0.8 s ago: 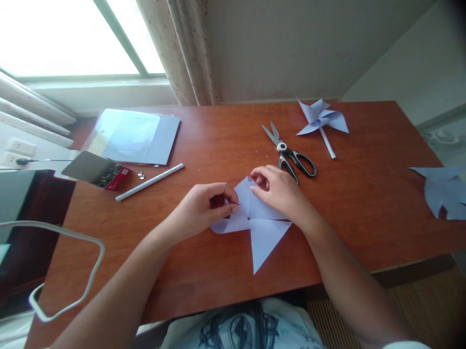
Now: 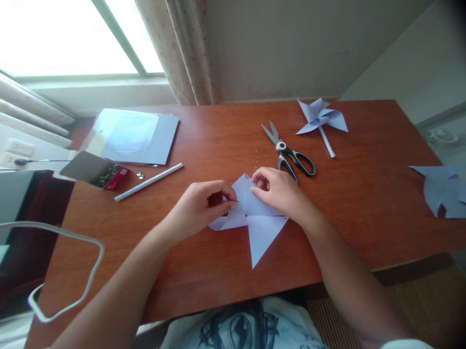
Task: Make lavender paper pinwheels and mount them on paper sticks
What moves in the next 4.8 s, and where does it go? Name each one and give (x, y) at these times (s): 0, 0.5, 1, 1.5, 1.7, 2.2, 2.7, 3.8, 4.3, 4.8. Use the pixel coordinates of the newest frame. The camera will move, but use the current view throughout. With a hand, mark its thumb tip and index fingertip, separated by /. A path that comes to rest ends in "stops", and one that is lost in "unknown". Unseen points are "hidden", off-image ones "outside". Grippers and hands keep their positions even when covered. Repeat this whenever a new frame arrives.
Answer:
lavender paper pinwheel head: (249, 216) (249, 210) (249, 211) (247, 208) (246, 204) (243, 206) (244, 203) (241, 200) (239, 200) (238, 193)
left hand: (234, 204)/(232, 206) (234, 206)/(235, 209) (239, 210)/(240, 217) (236, 206)/(237, 210) (234, 205)/(234, 207) (236, 204)/(232, 201) (235, 206)/(235, 206) (235, 202)/(236, 203) (236, 200)/(237, 202) (234, 197)/(234, 199)
right hand: (254, 189)/(254, 186) (253, 185)/(251, 177) (254, 180)/(251, 169) (254, 177)/(251, 178) (256, 170)/(251, 178) (241, 194)/(243, 188) (240, 193)/(241, 190) (239, 194)/(240, 192) stops

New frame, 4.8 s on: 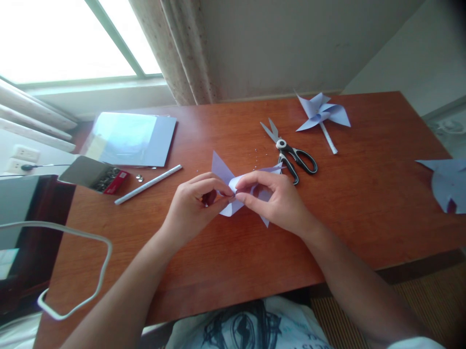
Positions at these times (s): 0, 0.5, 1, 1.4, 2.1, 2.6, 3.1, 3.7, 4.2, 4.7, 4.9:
lavender paper pinwheel head: (237, 194) (237, 192) (234, 187) (236, 188) (241, 182) (235, 173) (234, 176) (230, 172) (224, 167) stops
left hand: (233, 197)/(233, 200) (233, 197)/(231, 195) (237, 194)/(221, 188) (238, 197)/(221, 189) (228, 187)/(211, 182) (218, 179)/(195, 181) (219, 178)/(196, 181) (222, 181)/(202, 185) (224, 194)/(206, 198) (218, 187)/(198, 193) (218, 183)/(196, 192)
right hand: (238, 197)/(236, 194) (239, 193)/(237, 193) (238, 191)/(238, 192) (237, 192)/(237, 190) (272, 165)/(270, 163) (269, 161)/(275, 154) (268, 168)/(258, 166) (253, 171)/(251, 171) (275, 159)/(264, 150) (266, 157)/(261, 156) (261, 162)/(261, 159)

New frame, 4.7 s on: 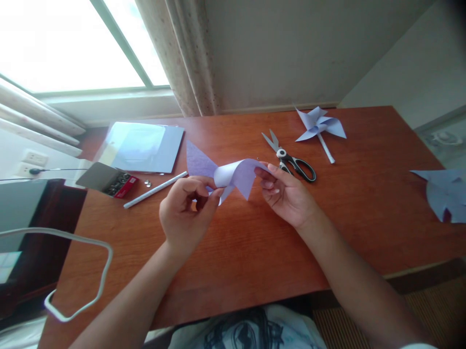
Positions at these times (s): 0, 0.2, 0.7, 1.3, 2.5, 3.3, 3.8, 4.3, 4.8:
lavender paper pinwheel head: (229, 174) (228, 175) (228, 175) (229, 170) (230, 169) (226, 171) (233, 176) (237, 178) (222, 169)
left hand: (223, 192)/(206, 198) (224, 189)/(204, 196) (223, 188)/(204, 190) (223, 189)/(203, 189) (229, 193)/(207, 190) (225, 192)/(208, 188) (236, 199)/(214, 194) (242, 203)/(223, 199) (219, 182)/(201, 185)
right hand: (268, 165)/(263, 165) (263, 171)/(263, 167) (256, 178)/(252, 170) (248, 201)/(238, 181) (246, 212)/(232, 198) (244, 207)/(232, 194) (240, 202)/(236, 198) (242, 199)/(243, 194) (264, 193)/(266, 188)

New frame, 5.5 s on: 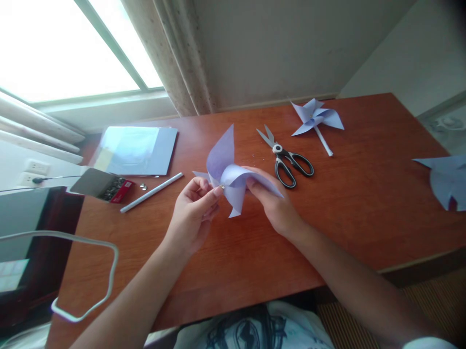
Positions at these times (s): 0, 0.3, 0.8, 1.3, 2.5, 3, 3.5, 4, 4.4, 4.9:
lavender paper pinwheel head: (229, 174) (229, 176) (230, 181) (231, 184) (223, 194) (212, 203) (222, 204) (224, 205) (250, 180) (253, 178)
left hand: (225, 190)/(207, 195) (226, 190)/(208, 195) (228, 190)/(208, 193) (230, 193)/(213, 194) (234, 201)/(221, 196) (224, 202)/(197, 202) (233, 204)/(215, 194) (238, 205)/(222, 201) (222, 194)/(214, 198) (218, 185)/(234, 189)
right hand: (246, 177)/(237, 173) (245, 181)/(233, 184) (244, 191)/(229, 183) (244, 190)/(229, 189) (234, 222)/(224, 197) (245, 238)/(221, 214) (232, 210)/(226, 202) (233, 213)/(231, 211) (243, 189)/(246, 192) (252, 178)/(249, 185)

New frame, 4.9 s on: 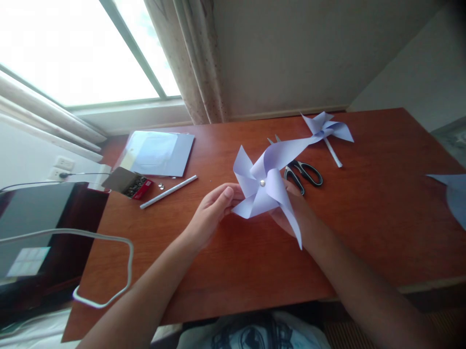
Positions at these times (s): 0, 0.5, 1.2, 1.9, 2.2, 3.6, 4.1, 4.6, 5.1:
lavender paper pinwheel head: (265, 183) (265, 183) (248, 191) (237, 193) (235, 194) (228, 186) (109, 148) (130, 154) (181, 167)
rolled paper stick: (169, 191) (169, 191) (169, 191) (169, 191) (169, 191) (169, 191) (169, 191) (200, 209) (258, 181)
left hand: (232, 188)/(246, 192) (257, 210)/(250, 213) (226, 198)/(231, 190) (242, 205)/(241, 203) (238, 203)/(240, 204) (231, 194)/(228, 197) (128, 161)/(118, 166) (137, 163)/(133, 166) (184, 172)/(186, 176)
right hand: (265, 183)/(261, 189) (264, 179)/(265, 187) (260, 192)/(259, 199) (250, 202)/(249, 208) (250, 201)/(249, 207) (260, 201)/(251, 203) (205, 213)/(199, 203) (194, 204)/(191, 198) (251, 166)/(245, 168)

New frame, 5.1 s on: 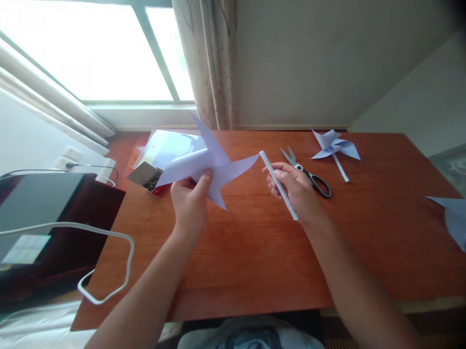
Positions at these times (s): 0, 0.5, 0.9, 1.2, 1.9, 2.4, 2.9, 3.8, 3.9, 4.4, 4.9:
lavender paper pinwheel head: (209, 166) (219, 173) (223, 174) stops
rolled paper stick: (279, 185) (264, 198) (255, 205) (253, 208) (251, 204) (249, 206) (247, 207) (242, 209) stops
left hand: (212, 171)/(211, 175) (225, 178)/(224, 184) (228, 179)/(227, 186) (228, 180)/(227, 187) (229, 180)/(228, 186) (230, 180)/(229, 184) (231, 181)/(229, 184) (231, 182)/(229, 193) (231, 183)/(228, 195) (230, 183)/(228, 195) (230, 183)/(225, 198)
right hand: (273, 171)/(266, 172) (262, 185)/(254, 186) (253, 193)/(247, 194) (250, 195)/(243, 195) (247, 196)/(245, 195) (246, 195)/(244, 196) (244, 197)/(243, 197) (236, 203)/(239, 202) stops

